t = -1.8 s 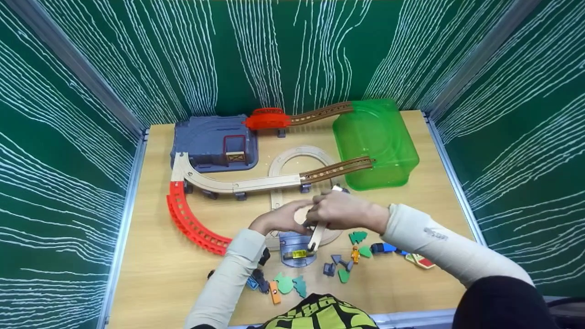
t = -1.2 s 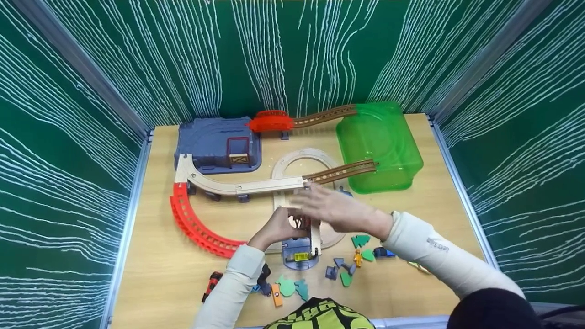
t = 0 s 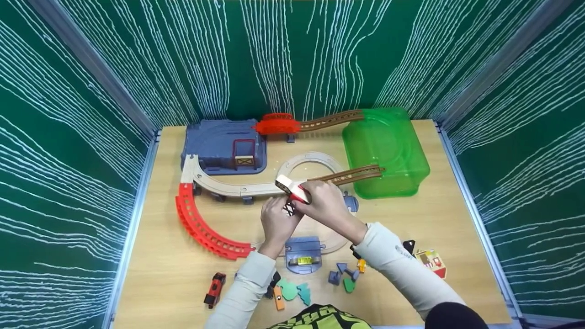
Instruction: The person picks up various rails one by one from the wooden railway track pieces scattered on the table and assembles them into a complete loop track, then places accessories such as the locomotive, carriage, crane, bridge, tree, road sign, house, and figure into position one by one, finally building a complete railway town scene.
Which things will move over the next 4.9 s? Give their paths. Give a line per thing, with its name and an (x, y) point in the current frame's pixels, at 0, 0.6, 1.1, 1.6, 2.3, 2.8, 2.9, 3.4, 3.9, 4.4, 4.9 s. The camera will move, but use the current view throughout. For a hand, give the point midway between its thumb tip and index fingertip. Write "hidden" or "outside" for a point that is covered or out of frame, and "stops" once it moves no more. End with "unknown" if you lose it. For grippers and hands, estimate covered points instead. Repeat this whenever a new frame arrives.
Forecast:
toy crane with wooden boom: (292, 196) (276, 187) (230, 164) (207, 141) (209, 133) (214, 134) stops
left hand: (309, 200) (291, 189) (245, 170) (224, 146) (225, 135) (227, 136) (228, 138) (224, 139) (219, 155) (250, 202) (288, 258)
right hand: (310, 197) (300, 184) (318, 176) (325, 192) (345, 212) (348, 215) (348, 215) (351, 216) (356, 225) (367, 235) (382, 252)

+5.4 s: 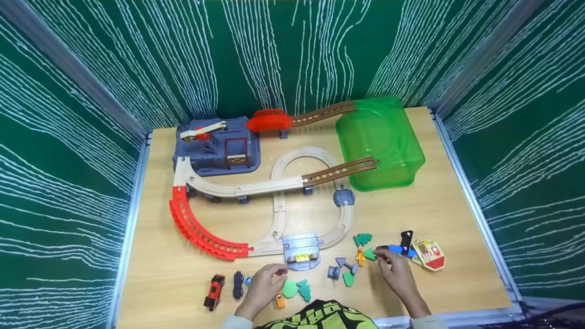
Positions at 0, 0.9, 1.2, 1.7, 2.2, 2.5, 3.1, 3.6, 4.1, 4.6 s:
red and black toy locomotive: (214, 292) (216, 290) (216, 289) (216, 288) (216, 263) (237, 234) (286, 217) (286, 199) (288, 179) (288, 179)
left hand: (301, 270) (253, 278) (226, 285) (228, 288) (229, 262) (251, 234) (297, 218) (293, 195) (295, 177) (296, 178)
right hand: (388, 254) (409, 257) (406, 258) (402, 258) (390, 245) (367, 225) (302, 214) (305, 197) (309, 176) (307, 176)

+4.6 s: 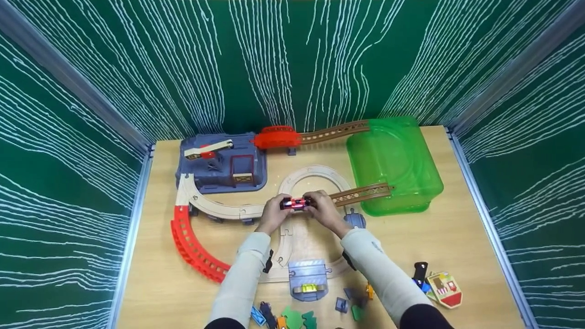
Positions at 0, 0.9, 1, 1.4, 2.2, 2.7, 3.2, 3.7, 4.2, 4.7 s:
blue and black toy carriage: (411, 300) (411, 300) (411, 300) (411, 300) (411, 300) (411, 300) (411, 300) (411, 300) (405, 294) (403, 289)
left hand: (304, 202) (289, 204) (284, 211) (263, 252) (255, 309) (257, 308) (274, 313) (286, 319) (283, 314) (281, 314)
right hand: (316, 200) (329, 200) (335, 203) (351, 227) (366, 270) (364, 274) (367, 276) (369, 276) (412, 275) (417, 284)

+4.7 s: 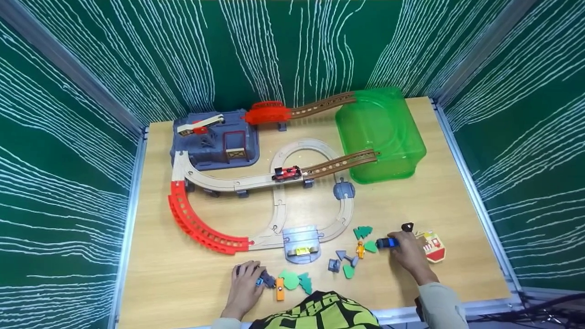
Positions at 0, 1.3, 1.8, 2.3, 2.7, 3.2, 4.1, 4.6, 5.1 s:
blue and black toy carriage: (388, 242) (354, 213) (310, 215) (275, 196) (255, 177) stops
left hand: (277, 274) (300, 228) (320, 212) (286, 196) (266, 176) (267, 178) (263, 175) (238, 209) (251, 253)
right hand: (403, 241) (364, 216) (322, 217) (328, 203) (338, 203) (341, 202) (405, 204) (427, 220) (399, 221)

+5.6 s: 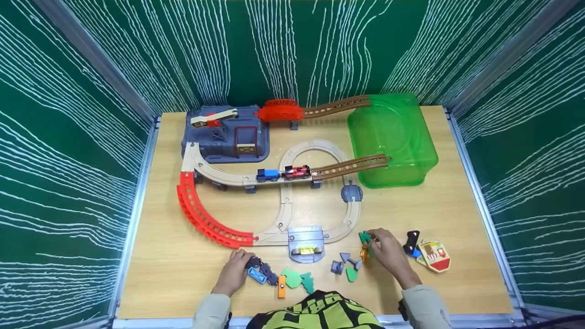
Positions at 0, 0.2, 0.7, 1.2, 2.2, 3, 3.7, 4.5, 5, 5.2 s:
light blue cargo block: (257, 275) (257, 275) (257, 275) (257, 275) (260, 273) (258, 268) (275, 222) (293, 209) (296, 206) (298, 207)
dark flatbed toy wagon: (270, 274) (270, 274) (270, 274) (272, 270) hidden (281, 254) (301, 225) (306, 219) (306, 216) (307, 215)
left hand: (262, 260) (262, 260) (260, 257) (265, 255) (272, 269) (269, 264) (289, 220) (307, 208) (308, 203) (311, 203)
right hand: (379, 235) (369, 240) (318, 255) (284, 268) (280, 267) (289, 257) (312, 221) (319, 213) (320, 209) (321, 207)

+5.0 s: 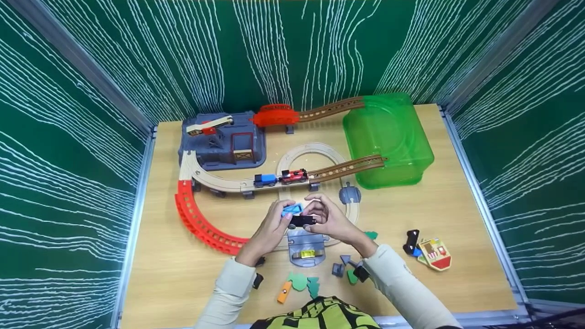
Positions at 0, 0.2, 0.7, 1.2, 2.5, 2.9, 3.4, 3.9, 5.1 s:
light blue cargo block: (292, 210) (295, 211) (297, 211) (295, 211) (237, 182) stops
dark flatbed toy wagon: (303, 220) (305, 219) (301, 217) (297, 218) (238, 187) stops
left hand: (305, 207) (308, 206) (311, 208) (308, 210) (249, 180) (253, 180) (253, 181) (245, 184) (267, 260)
right hand: (317, 212) (318, 210) (318, 207) (316, 207) (324, 212) (330, 215) (332, 217) (334, 220) (319, 259)

